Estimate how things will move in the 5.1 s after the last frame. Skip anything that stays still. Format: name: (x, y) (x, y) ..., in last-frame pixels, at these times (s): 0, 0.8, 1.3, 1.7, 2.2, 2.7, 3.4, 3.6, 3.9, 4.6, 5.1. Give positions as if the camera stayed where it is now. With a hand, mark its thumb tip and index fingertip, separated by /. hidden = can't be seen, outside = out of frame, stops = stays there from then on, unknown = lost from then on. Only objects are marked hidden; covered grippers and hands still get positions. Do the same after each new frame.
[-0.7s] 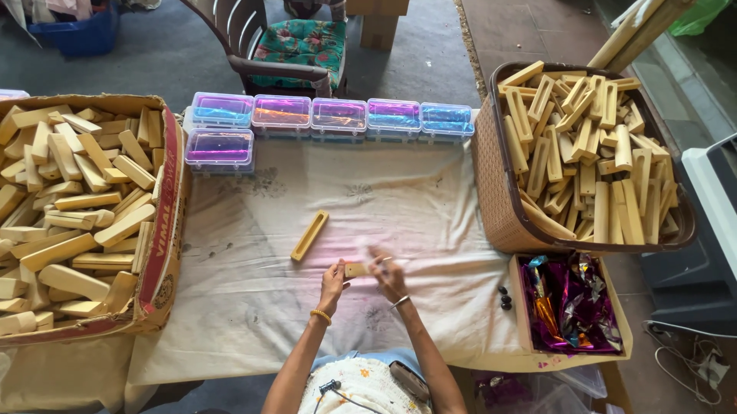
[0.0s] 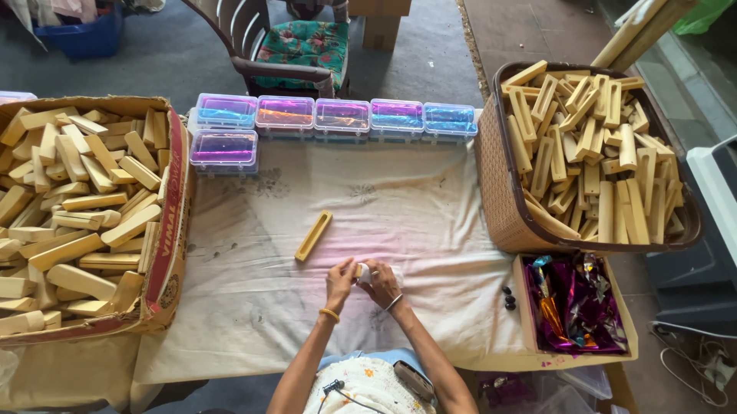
grooved wooden block: (366, 274) (369, 271) (362, 266) (378, 278) (362, 256) (344, 258) (364, 278) (367, 277) (373, 277) (362, 250) (379, 266)
small white cloth: (363, 273) (374, 275) (385, 274) (405, 262) (394, 264) (386, 262) (370, 257) (380, 261) (386, 262) (368, 263) (390, 264)
left hand: (353, 261)/(352, 256) (362, 254)/(362, 249) (339, 242)/(341, 239) (365, 268)/(370, 273) (361, 258)/(345, 243) (350, 258)/(352, 258) (361, 267)/(366, 279) (370, 273)/(362, 281) (377, 284)/(362, 282) (368, 270)/(366, 277) (380, 292)/(372, 290)
right hand: (362, 275)/(367, 259) (358, 287)/(368, 274) (367, 276)/(364, 274) (412, 252)/(411, 252) (387, 253)/(379, 260) (383, 255)/(389, 249) (363, 270)/(365, 245) (380, 259)/(380, 251) (391, 254)/(389, 261) (370, 262)/(369, 246) (392, 251)/(394, 240)

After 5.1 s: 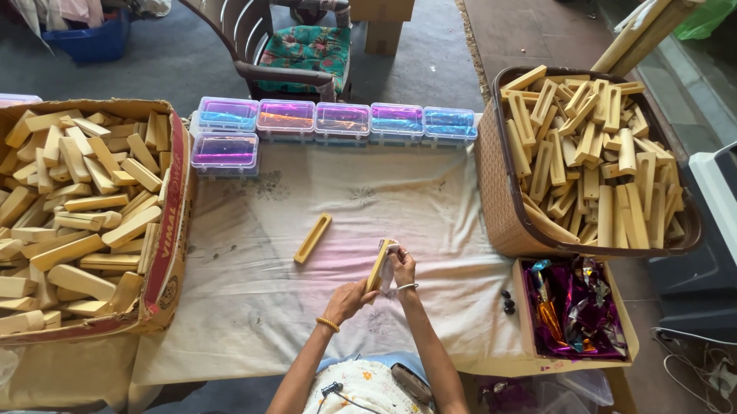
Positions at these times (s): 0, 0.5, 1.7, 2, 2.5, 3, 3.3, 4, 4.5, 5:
grooved wooden block: (378, 267) (377, 268) (362, 269) (363, 268) (370, 265) (358, 269) (362, 272) (362, 267) (365, 263) (351, 263)
small white cloth: (389, 265) (395, 260) (366, 269) (377, 267) (359, 272) (370, 272) (361, 274) (375, 264) (378, 257) (433, 247)
left hand: (379, 292)/(371, 290) (373, 287)/(365, 284) (361, 268)/(359, 257) (355, 262)/(350, 253) (350, 257)/(349, 255) (343, 258)/(342, 255) (352, 262)/(351, 261) (363, 274)/(357, 268) (353, 262)/(350, 274) (338, 261)/(340, 267)
right hand: (391, 251)/(393, 241) (385, 259)/(383, 257) (365, 276)/(364, 258) (376, 272)/(375, 257) (359, 284)/(361, 264) (373, 276)/(371, 265) (360, 278)/(361, 268) (379, 267)/(378, 256) (373, 266)/(370, 248) (412, 261)/(447, 245)

